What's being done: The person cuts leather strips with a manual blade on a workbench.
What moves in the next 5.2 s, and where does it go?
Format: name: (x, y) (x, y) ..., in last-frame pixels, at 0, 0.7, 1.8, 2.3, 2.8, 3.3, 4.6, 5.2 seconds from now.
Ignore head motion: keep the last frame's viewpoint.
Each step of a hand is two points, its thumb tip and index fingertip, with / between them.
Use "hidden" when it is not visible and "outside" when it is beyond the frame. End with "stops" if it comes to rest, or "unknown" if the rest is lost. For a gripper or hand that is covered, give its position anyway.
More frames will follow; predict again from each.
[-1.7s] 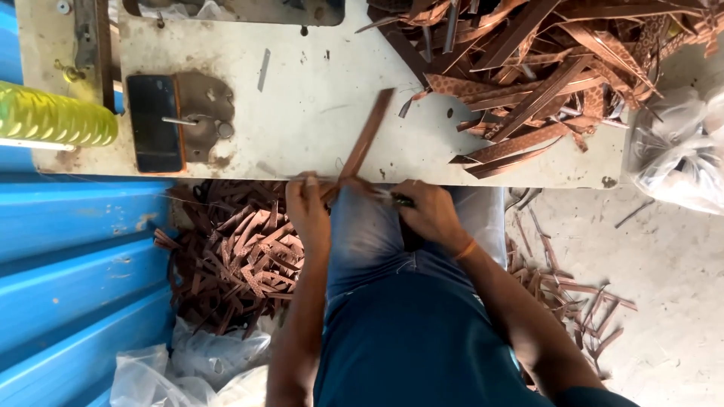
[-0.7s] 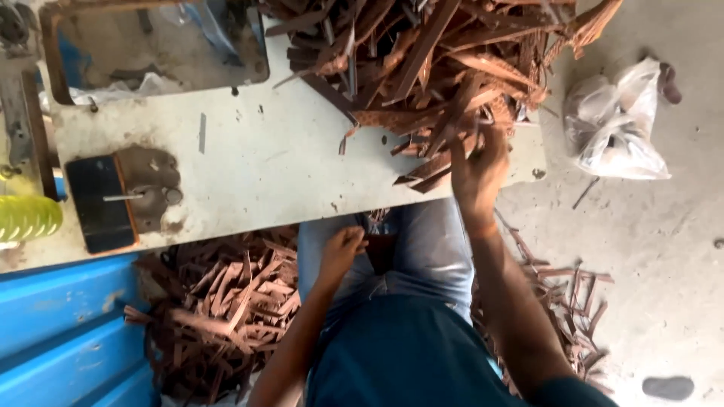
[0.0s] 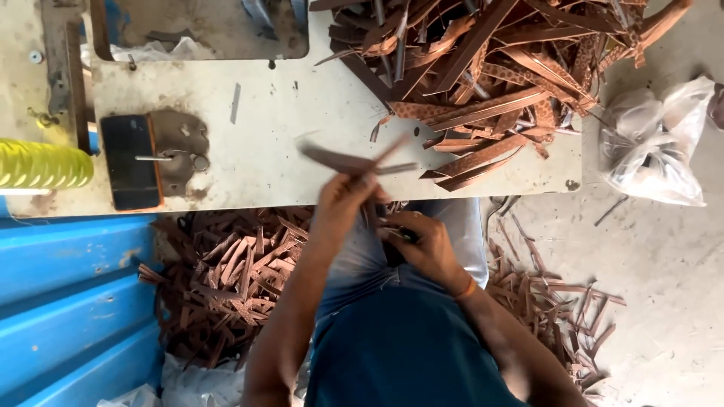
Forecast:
small metal snips: (402, 234) (393, 224) (400, 201) (385, 163) (393, 168) (389, 188) (379, 179) (377, 179)
brown V-shaped leather strap: (362, 170) (355, 191) (355, 167) (358, 160) (358, 158) (367, 165) stops
left hand: (374, 181)/(382, 175) (343, 209)/(357, 192) (353, 176)/(343, 156) (355, 175)/(352, 165) (350, 169)/(352, 167) (362, 176)/(362, 174) stops
right hand: (383, 234)/(385, 222) (376, 229)/(372, 212) (391, 204)/(398, 196) (388, 167)/(384, 151) (372, 173)/(385, 153) (383, 189)/(388, 174) (384, 185)/(386, 176) (377, 183)/(381, 177)

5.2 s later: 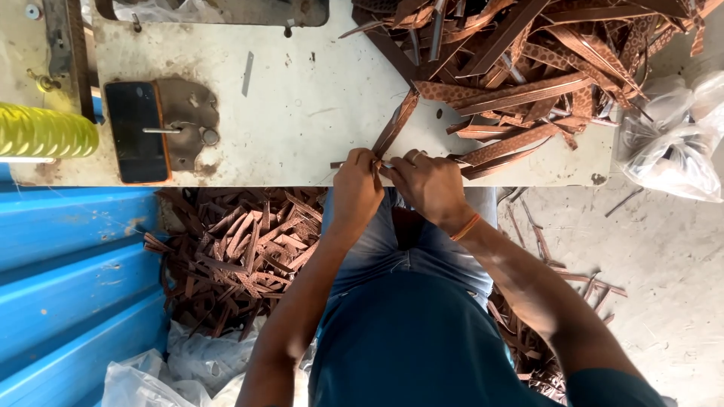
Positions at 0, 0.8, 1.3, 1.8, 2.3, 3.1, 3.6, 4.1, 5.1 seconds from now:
left hand: (376, 162)/(374, 161) (373, 158)/(371, 158) (371, 161)/(375, 160) (373, 160)/(372, 157) (377, 165)/(372, 163) (371, 157)/(370, 151) (367, 157)/(368, 155) (363, 159)/(364, 155) (360, 156)/(362, 154)

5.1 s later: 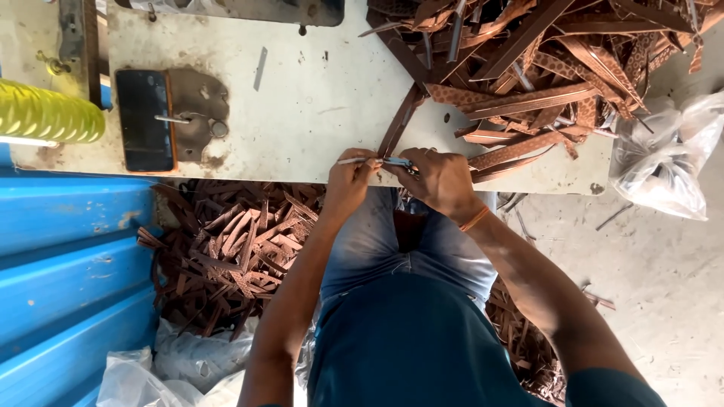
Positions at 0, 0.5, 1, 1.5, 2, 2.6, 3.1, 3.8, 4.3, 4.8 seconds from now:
thin leather trim strip: (355, 161) (355, 173) (355, 168) (349, 165) (345, 167) (344, 166) (341, 165) (341, 165) (339, 164) (322, 169)
left hand: (371, 159)/(374, 157) (370, 165)/(371, 164) (363, 163)/(365, 161) (361, 161)/(364, 161) (358, 162)/(362, 161) (359, 163)/(362, 162) (357, 162)/(362, 161) (358, 163)/(363, 162) (358, 162)/(364, 163) (339, 164)/(352, 164)

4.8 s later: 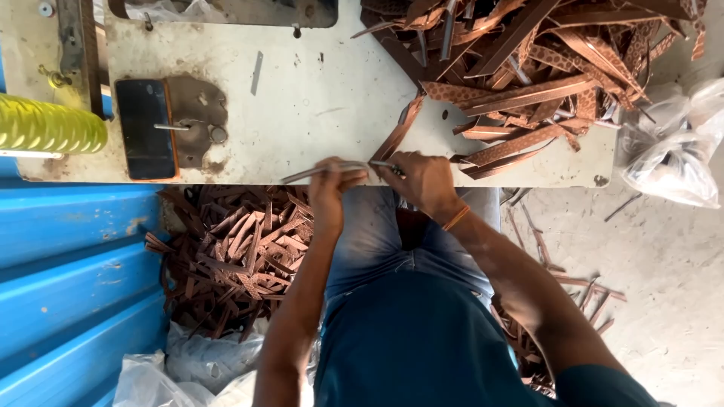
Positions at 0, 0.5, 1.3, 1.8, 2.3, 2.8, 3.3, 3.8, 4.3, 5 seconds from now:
small metal snips: (389, 168) (385, 184) (597, 125) (605, 121) (558, 157) (457, 198) (407, 173) (417, 164) (414, 158) (394, 173)
brown V-shaped leather strap: (529, 95) (529, 95) (529, 95) (527, 93) (504, 124) (372, 191) (374, 168) (371, 166) (377, 152) (375, 154)
thin leather trim strip: (319, 171) (373, 235) hidden hidden hidden hidden hidden hidden hidden hidden
left hand: (336, 165)/(349, 165) (380, 241)/(384, 252) (389, 219)/(392, 227) (406, 223)/(407, 226) (435, 212)/(441, 211) (377, 194)/(375, 196) (378, 177)/(379, 177) (373, 170)/(375, 162) (375, 158)/(373, 150) (371, 158)/(370, 156)
right hand: (380, 169)/(391, 165) (392, 190)/(389, 166) (579, 118)/(592, 109) (585, 116)/(605, 109) (530, 153)/(530, 148) (452, 187)/(449, 162) (397, 180)/(394, 161) (396, 178)/(391, 172) (388, 169)/(396, 151) (388, 174)/(393, 168)

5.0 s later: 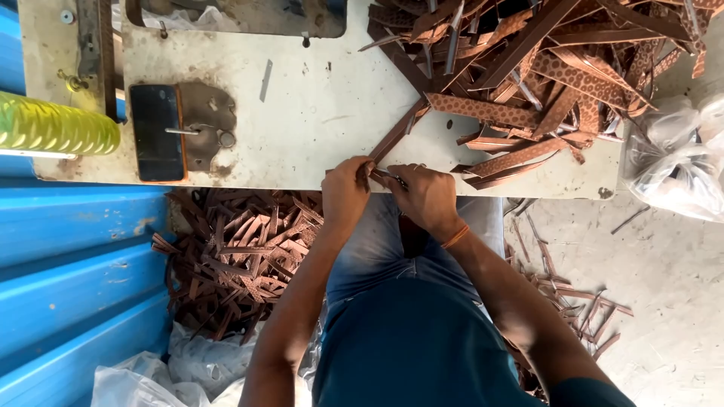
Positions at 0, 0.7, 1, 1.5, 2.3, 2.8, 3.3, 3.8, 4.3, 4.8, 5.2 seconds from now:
small metal snips: (393, 179) (382, 170) (392, 175) (380, 167) (390, 176) (386, 175) (379, 172) (376, 170) (375, 169) (383, 168) (380, 167)
left hand: (370, 163)/(370, 161) (369, 159)/(370, 157) (363, 159)/(365, 157) (369, 170)/(368, 163) (359, 163)/(358, 161) (360, 163)/(358, 164) (354, 159)/(357, 164) (357, 161)/(355, 162) (353, 158)/(353, 161) (353, 160)/(353, 162) (360, 164)/(358, 163)
right hand: (386, 179)/(392, 173) (384, 172)/(391, 175) (386, 179)/(391, 169) (379, 167)/(389, 166) (386, 184)/(390, 170) (380, 179)/(388, 170) (381, 177)/(384, 170) (377, 175)/(382, 168) (376, 175)/(382, 168) (377, 174)/(384, 165) (368, 170)/(387, 164)

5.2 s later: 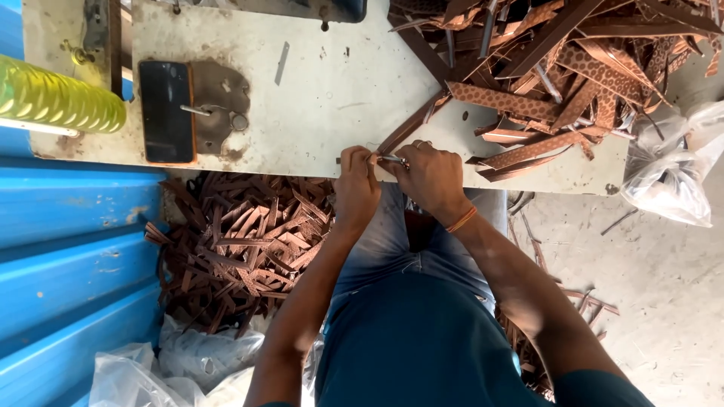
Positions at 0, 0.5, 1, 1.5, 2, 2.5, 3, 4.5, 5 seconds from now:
small metal snips: (395, 161) (395, 164) (394, 161) (394, 160) (399, 167) (392, 167) (388, 164) (320, 253) (429, 233)
brown V-shaped leather strap: (385, 149) (383, 151) (382, 150) (385, 149) (384, 152) (385, 154) (383, 155) (282, 247) hidden
thin leather trim strip: hidden (351, 152) (347, 149) (341, 150) (338, 149) (344, 152) (343, 154) (414, 201) hidden
left hand: (373, 156)/(370, 156) (360, 150)/(362, 155) (359, 149)/(362, 154) (355, 148)/(361, 148) (346, 151)/(352, 152) (354, 151)/(360, 154) (353, 151)/(361, 154) (414, 206)/(417, 208) (280, 210)/(270, 198)
right hand: (382, 163)/(402, 158) (392, 169)/(401, 162) (391, 167)/(399, 160) (387, 164)/(399, 163) (398, 176)/(401, 166) (389, 172)/(396, 160) (386, 169)/(390, 163) (329, 263)/(313, 236) (420, 231)/(418, 219)

